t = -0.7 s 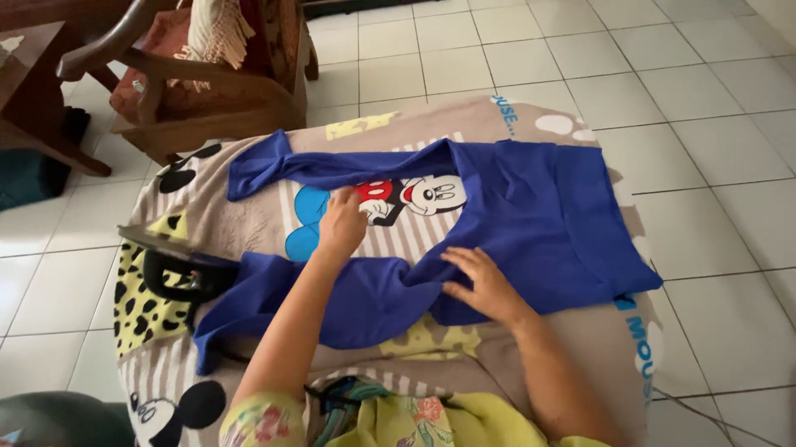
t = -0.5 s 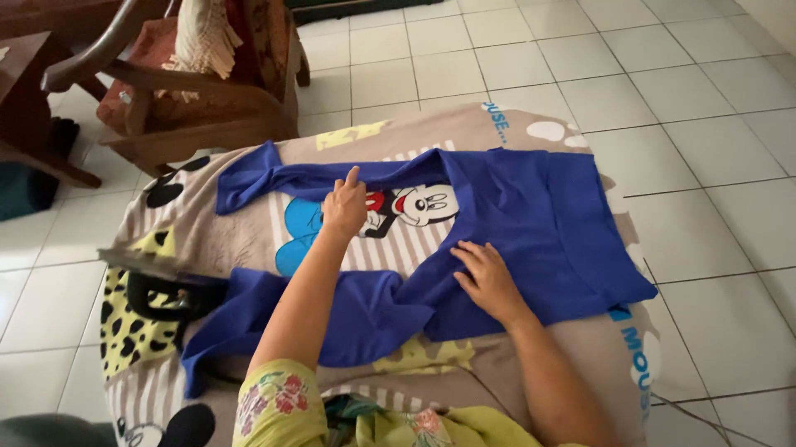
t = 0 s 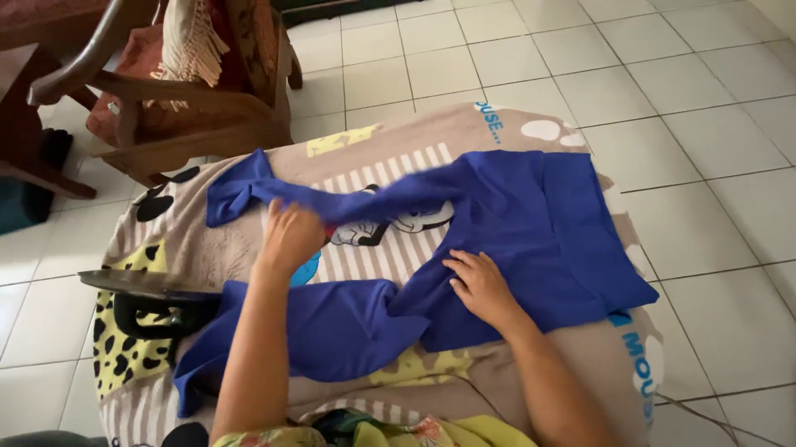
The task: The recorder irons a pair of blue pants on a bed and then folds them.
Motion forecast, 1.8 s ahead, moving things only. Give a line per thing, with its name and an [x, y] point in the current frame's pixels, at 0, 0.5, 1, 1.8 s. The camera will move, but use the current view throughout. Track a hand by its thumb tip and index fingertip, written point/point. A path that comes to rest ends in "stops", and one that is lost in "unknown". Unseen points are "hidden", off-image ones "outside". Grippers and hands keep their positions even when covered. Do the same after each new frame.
blue pants: [479, 238] [473, 241] [473, 232] [423, 297]
left hand: [319, 218]/[316, 222] [324, 203]/[336, 189] [235, 188]/[234, 173] [318, 295]/[303, 285]
right hand: [453, 280]/[447, 261] [496, 171]/[493, 149] [558, 143]/[563, 137] [505, 229]/[511, 209]

